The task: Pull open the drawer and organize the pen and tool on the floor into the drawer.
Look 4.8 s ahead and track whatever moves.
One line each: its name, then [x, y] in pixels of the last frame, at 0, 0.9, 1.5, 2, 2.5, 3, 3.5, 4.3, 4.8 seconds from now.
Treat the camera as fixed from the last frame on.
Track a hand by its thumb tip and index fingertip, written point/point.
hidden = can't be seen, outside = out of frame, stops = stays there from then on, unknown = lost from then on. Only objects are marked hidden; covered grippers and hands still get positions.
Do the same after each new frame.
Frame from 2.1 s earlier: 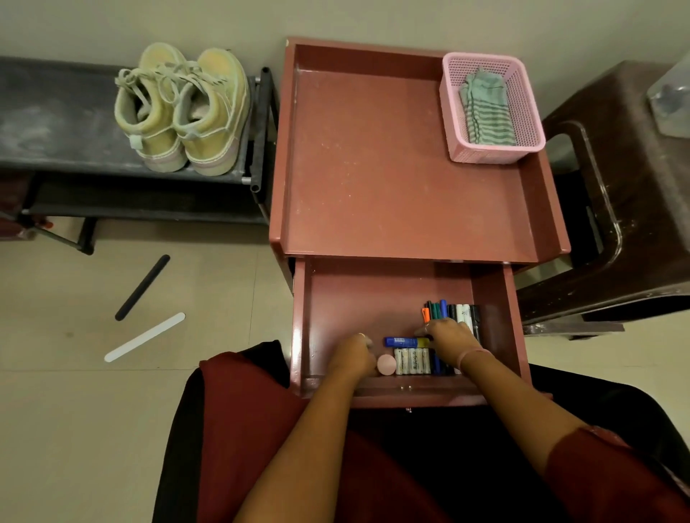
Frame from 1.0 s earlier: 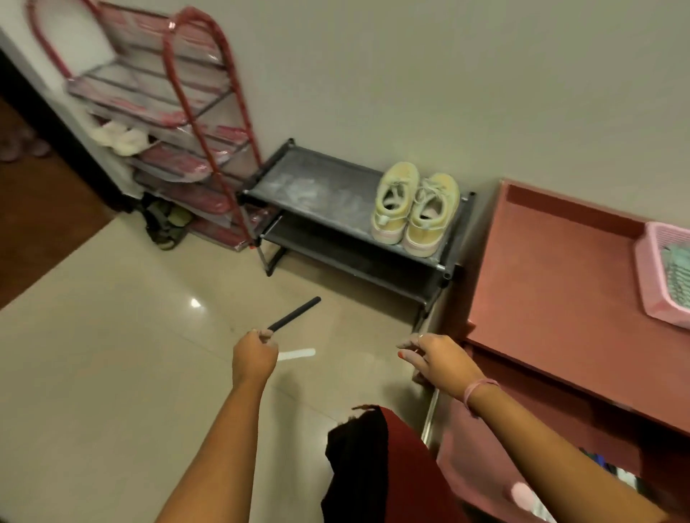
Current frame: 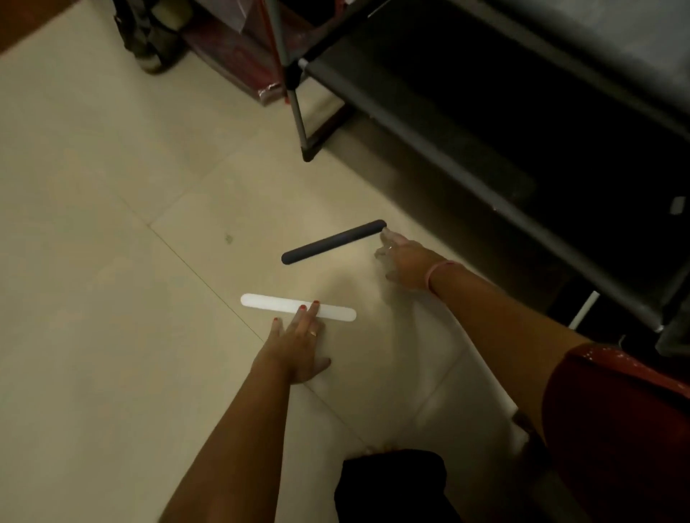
black nail file: [334, 242] [334, 234] [367, 241] [443, 272] hidden hidden outside outside outside
white nail file: [298, 307] [299, 309] [314, 290] [347, 343] hidden hidden hidden hidden hidden
left hand: [328, 356]/[318, 312] [325, 349]/[320, 318] [302, 309]/[313, 289] [339, 331]/[327, 294] unknown
right hand: [388, 271]/[374, 239] [379, 246]/[367, 231] [397, 279]/[394, 265] [532, 369]/[515, 358] unknown

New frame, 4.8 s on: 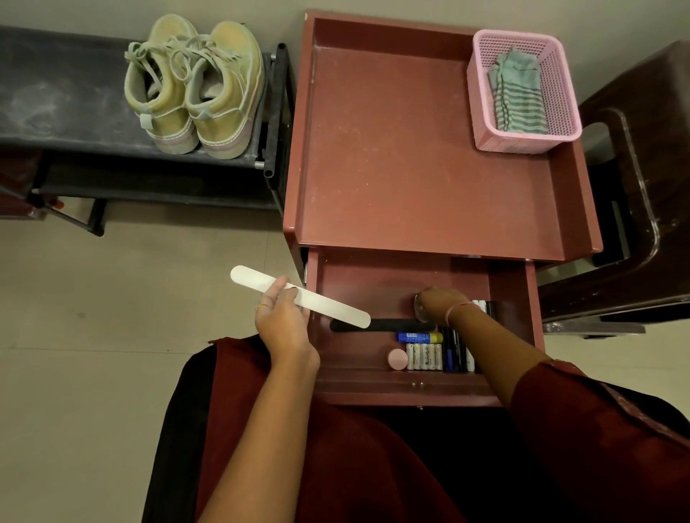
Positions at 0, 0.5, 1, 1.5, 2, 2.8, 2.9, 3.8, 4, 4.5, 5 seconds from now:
white nail file: [301, 298] [301, 296] [328, 299] [364, 295] [386, 305] [385, 312] [386, 312] [393, 318] stops
reddish-brown drawer: [423, 327] [423, 327] [423, 327] [423, 327] [423, 327] [423, 327] [423, 327] [423, 327] [423, 327] [424, 326] [421, 288]
left hand: [292, 292]/[287, 275] [293, 291]/[288, 275] [323, 287]/[321, 278] [318, 282]/[316, 274] [301, 289]/[295, 275] [299, 288]/[292, 275] [298, 288]/[291, 275] [330, 329]/[333, 319] [360, 361]/[368, 367] [345, 357]/[368, 360] [308, 313]/[328, 322]
right hand: [427, 311]/[425, 314] [425, 304]/[426, 309] [402, 287]/[397, 295] [405, 298]/[397, 296] [419, 297]/[412, 303] [421, 308]/[412, 308] [423, 308]/[413, 308] [506, 370]/[504, 375] [522, 384]/[510, 401] [534, 376]/[500, 373] [541, 318]/[500, 332]

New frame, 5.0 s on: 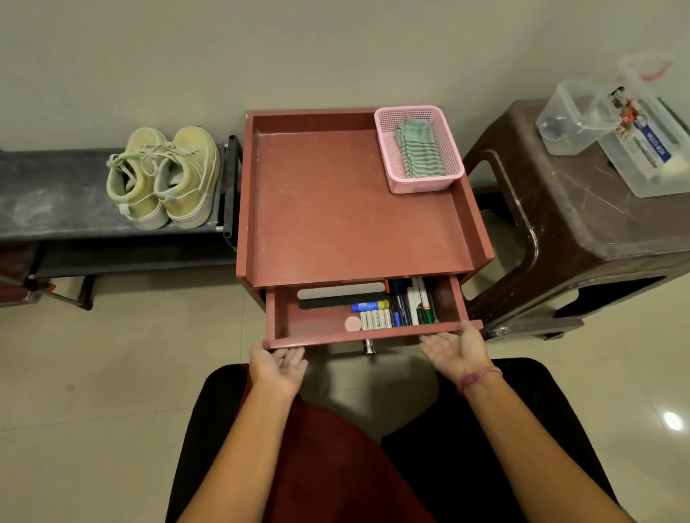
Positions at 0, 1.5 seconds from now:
reddish-brown drawer: [367, 311] [358, 287]
left hand: [265, 343]/[288, 350] [270, 279]/[287, 285]
right hand: [457, 318]/[435, 337] [440, 257]/[418, 273]

